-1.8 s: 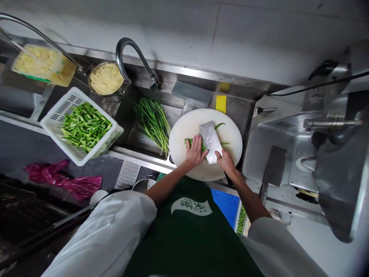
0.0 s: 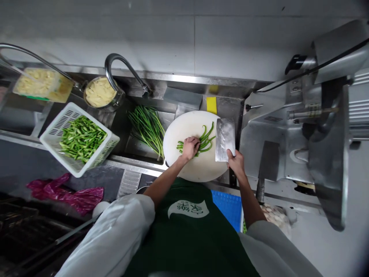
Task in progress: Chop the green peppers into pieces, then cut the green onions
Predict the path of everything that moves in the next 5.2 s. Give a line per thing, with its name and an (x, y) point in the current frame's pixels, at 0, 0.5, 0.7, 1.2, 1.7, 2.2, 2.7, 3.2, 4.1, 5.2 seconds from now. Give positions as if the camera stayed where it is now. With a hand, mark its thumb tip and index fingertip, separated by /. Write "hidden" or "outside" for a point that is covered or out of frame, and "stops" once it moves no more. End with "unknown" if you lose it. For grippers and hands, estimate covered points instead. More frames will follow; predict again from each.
steel cleaver: (225, 141) (211, 138) (211, 142) (201, 136) (230, 142) (218, 145) (230, 142) (234, 144) (216, 142) (226, 146)
handful of green peppers: (198, 143) (191, 145) (191, 145) (190, 146) (198, 146) (192, 148) stops
left hand: (199, 143)/(200, 142) (206, 149)/(199, 137) (206, 149)/(199, 136) (202, 152)/(199, 140) (204, 145)/(207, 146) (210, 153)/(205, 139) (206, 143)/(206, 141) (209, 154)/(208, 153) (212, 150)/(208, 136) (208, 150)/(211, 141)
right hand: (227, 150)/(227, 154) (216, 146)/(218, 149) (216, 150)/(218, 152) (207, 147)/(209, 148) (231, 150)/(231, 154) (221, 154)/(223, 157) (232, 152)/(232, 157) (235, 153)/(235, 158) (219, 151)/(221, 154) (229, 155)/(228, 161)

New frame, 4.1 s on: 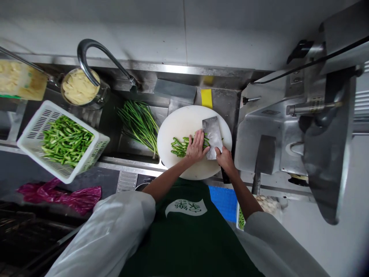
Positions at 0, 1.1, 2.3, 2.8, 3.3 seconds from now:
steel cleaver: (213, 138) (223, 143) (215, 148) (197, 146) (120, 133)
handful of green peppers: (189, 145) (191, 145) (199, 145) (194, 141) (111, 130)
left hand: (210, 147)/(204, 133) (205, 148)/(208, 138) (203, 160)/(201, 139) (204, 152)/(202, 140) (122, 139)/(115, 128)
right hand: (216, 148)/(219, 150) (226, 152)/(226, 157) (219, 157)/(219, 161) (200, 156)/(200, 158) (124, 148)/(129, 147)

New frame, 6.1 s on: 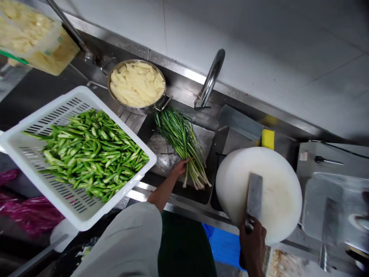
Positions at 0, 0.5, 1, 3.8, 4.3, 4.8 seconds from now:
left hand: (191, 158)/(192, 158) (194, 158)/(191, 158) (191, 158)/(190, 159) (178, 160)/(176, 158) (176, 161)/(176, 158) (178, 163)/(178, 160)
right hand: (243, 222)/(250, 217) (247, 222)/(252, 219) (247, 223)/(251, 219) (180, 164)/(177, 167) (181, 163)/(180, 163) (177, 159)/(177, 165)

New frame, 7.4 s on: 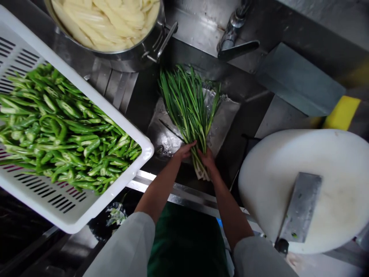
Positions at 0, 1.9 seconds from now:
left hand: (201, 139)/(199, 141) (183, 113)/(176, 105)

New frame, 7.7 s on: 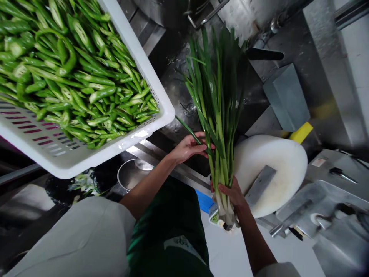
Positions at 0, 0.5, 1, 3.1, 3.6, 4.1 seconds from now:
bunch of green onions: (218, 123) (220, 114) (220, 114) (218, 127) (208, 120) (198, 113)
left hand: (210, 147)/(210, 140) (217, 157)/(212, 142) (223, 160)/(216, 147) (180, 152)/(182, 151) (158, 171)/(168, 163) (146, 177)/(155, 168)
right hand: (217, 186)/(213, 181) (219, 190)/(214, 184) (218, 192)/(212, 184) (219, 168)/(224, 163) unknown

